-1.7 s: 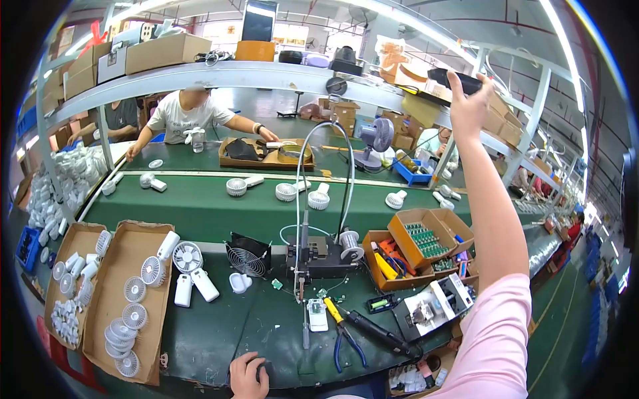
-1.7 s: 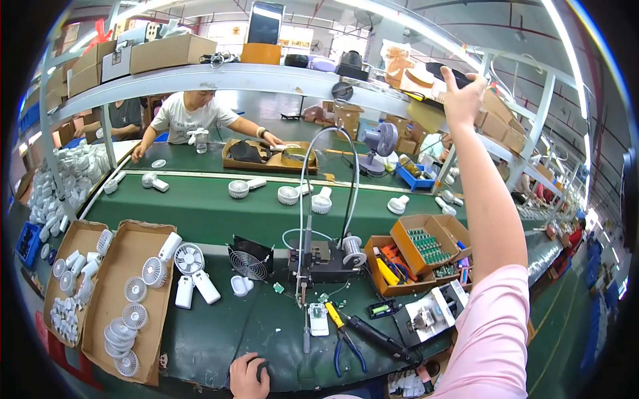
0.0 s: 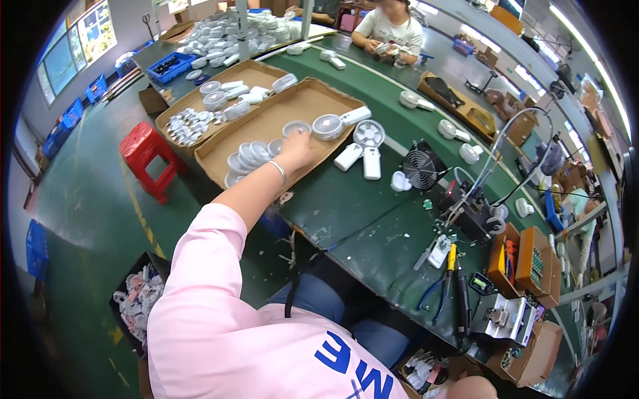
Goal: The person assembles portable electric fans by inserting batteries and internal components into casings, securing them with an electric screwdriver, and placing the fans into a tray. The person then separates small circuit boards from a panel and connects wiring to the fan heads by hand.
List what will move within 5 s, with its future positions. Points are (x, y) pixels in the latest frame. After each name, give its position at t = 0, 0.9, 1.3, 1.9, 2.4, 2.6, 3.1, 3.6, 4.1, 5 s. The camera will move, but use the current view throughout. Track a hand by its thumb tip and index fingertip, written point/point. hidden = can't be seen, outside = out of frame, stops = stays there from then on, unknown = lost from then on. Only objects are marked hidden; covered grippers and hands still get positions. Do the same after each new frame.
round white fan grille: (297, 131) (375, 275) (389, 309) (421, 281) (429, 286) (427, 286) (413, 286) (408, 288) hidden hidden
round white fan grille: (277, 148) (277, 148) (277, 148) (277, 148) (277, 148) (277, 148) (277, 148) (277, 148) (277, 148) (364, 263)
white handheld fan: (370, 146) (370, 146) (364, 144) (392, 256) (409, 291) (406, 292) (403, 283) (392, 284) (380, 88) (365, 99)
left hand: (309, 150)/(307, 140) (380, 248)/(375, 251) (375, 165)/(353, 156) (364, 275)/(370, 267) (383, 318)/(394, 278) (386, 319)/(394, 278) (394, 306)/(386, 283) (364, 300)/(365, 286) (359, 110)/(359, 111) (368, 263)/(365, 255)

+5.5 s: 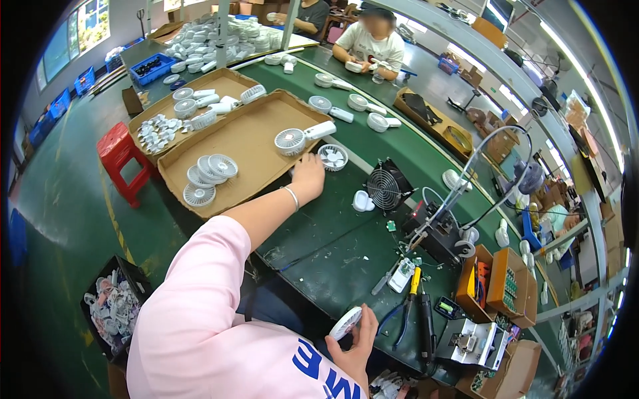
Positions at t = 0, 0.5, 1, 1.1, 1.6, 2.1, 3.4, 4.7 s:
round white fan grille: (345, 323) (367, 315) (376, 317) (378, 322) (378, 326) (372, 336) (363, 296) hidden
white handheld fan: (323, 162) (309, 227) (351, 318) (355, 319) (356, 328) (366, 326) (336, 307) (298, 80)
left hand: (317, 175)/(315, 160) (318, 230)/(323, 230) (336, 338)/(350, 296) (341, 338)/(355, 297) (342, 346)/(356, 308) (360, 345)/(356, 315) (328, 327)/(330, 317) (325, 198)/(328, 198)
right hand: (331, 338)/(365, 307) (347, 330)/(385, 303) (357, 333)/(387, 304) (361, 340)/(386, 308) (363, 347)/(386, 313) (414, 326)/(390, 315) (403, 307)/(397, 309) (420, 287)/(428, 285)

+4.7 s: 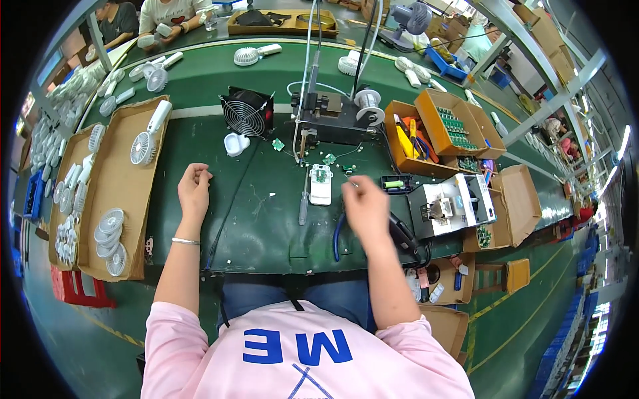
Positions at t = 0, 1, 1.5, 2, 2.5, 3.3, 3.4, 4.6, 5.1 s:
white handheld fan: (150, 135) (150, 135) (150, 135) (150, 135) (150, 135) (162, 135) (159, 135) (252, 264) (273, 256)
white handle casing half: (321, 185) (344, 167) (353, 172) (345, 155) stops
blue-handled pliers: (339, 231) (339, 231) (339, 231) (338, 230) (406, 140) hidden hidden hidden hidden
black electric screwdriver: (401, 234) (401, 234) (401, 234) (401, 234) (401, 234) (401, 234) (401, 234) (378, 232) (406, 261)
left hand: (204, 171)/(207, 168) (210, 173)/(212, 171) (210, 173)/(211, 170) (207, 177)/(209, 174) (216, 171)/(216, 168) (171, 119)/(173, 121) (173, 130)/(174, 126) (268, 272)/(284, 265) (297, 268)/(303, 261)
right hand: (349, 185)/(358, 177) (363, 167)/(349, 165) (357, 185)/(371, 172) (347, 251)/(353, 239) (423, 142)/(427, 142) (373, 271)/(366, 274) (380, 270)/(371, 272) (403, 221)/(354, 213) (447, 289)/(389, 237)

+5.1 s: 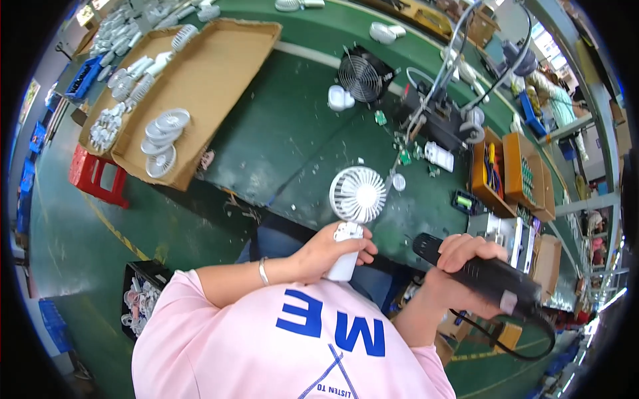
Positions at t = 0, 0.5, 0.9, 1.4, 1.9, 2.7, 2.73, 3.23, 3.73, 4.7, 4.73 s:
white handheld fan: (351, 221) (360, 239) (366, 242) (358, 232) (359, 235) (356, 228) (357, 226) (342, 219) (342, 225) (370, 225) (370, 224)
black electric screwdriver: (477, 273) (434, 297) (438, 299) (444, 299) (447, 292) (444, 228) stops
white handle cover: hidden hidden hidden hidden hidden (354, 264) (355, 261) hidden hidden (419, 211) (419, 211)
left hand: (365, 242)/(369, 238) (365, 260)/(372, 250) (366, 262)/(371, 252) (369, 258)/(373, 251) (371, 261)/(374, 251) (361, 237)/(371, 222) (363, 237)/(372, 222) (342, 217)/(346, 210) (350, 232)/(352, 224) (363, 234)/(375, 236) (364, 236)/(375, 237)
right hand: (505, 307)/(481, 246) (454, 345)/(443, 276) (459, 315)/(439, 290) (466, 346)/(458, 281) (474, 308)/(452, 286) (441, 240)/(429, 238) (433, 240)/(421, 239) (336, 245)/(356, 226) (335, 251)/(353, 235) (385, 213)/(391, 192) (385, 212)/(391, 190)

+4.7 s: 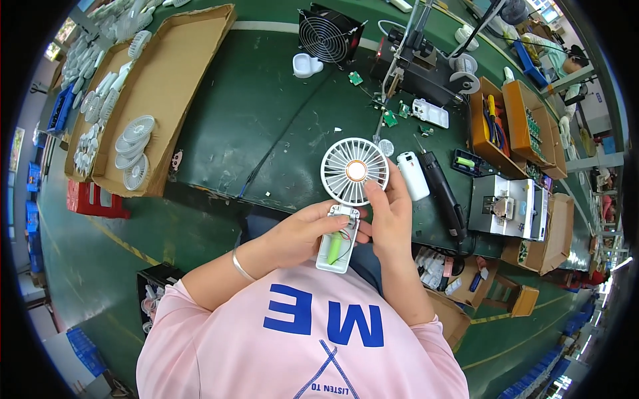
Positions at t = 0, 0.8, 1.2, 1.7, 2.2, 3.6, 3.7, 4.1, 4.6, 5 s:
white handheld fan: (347, 203) (293, 169) (297, 176) (304, 177) (312, 176) (302, 187) stops
thin gray-handled hand tool: (377, 134) (377, 134) (377, 134) (376, 151) (415, 213) (404, 194) (403, 195) (414, 191) (415, 190) (410, 190)
left hand: (345, 215)/(361, 213) (298, 171)/(313, 164) (304, 181)/(315, 175) (303, 178)/(327, 179) (353, 223)/(370, 194) (351, 208)/(358, 179) stops
right hand: (367, 184)/(374, 157) (331, 234)/(335, 225) (332, 241)/(329, 236) (366, 153)/(387, 136) (414, 212)/(403, 207) (359, 239)/(369, 210) (358, 237)/(368, 209) (367, 228)/(373, 204) (367, 239)/(371, 210) (364, 238)/(366, 209)

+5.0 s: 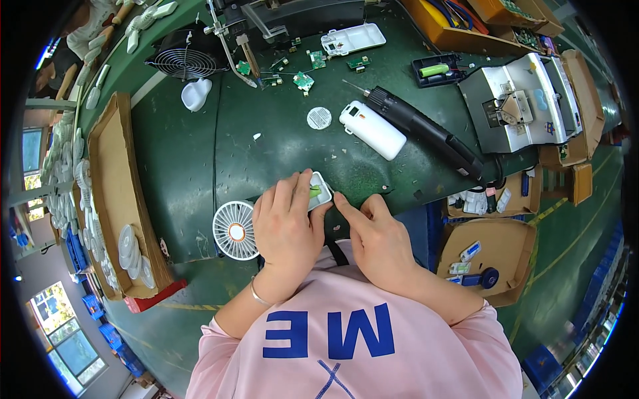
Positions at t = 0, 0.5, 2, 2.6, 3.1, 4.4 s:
thin gray-handled hand tool: (332, 191) (333, 193) (314, 168) (331, 189) (319, 177) (322, 181)
right hand: (357, 227)/(339, 198) (362, 232)/(342, 202) (340, 212)/(329, 178) (353, 228)/(340, 196) (345, 217)/(330, 186) (353, 216)/(335, 187)

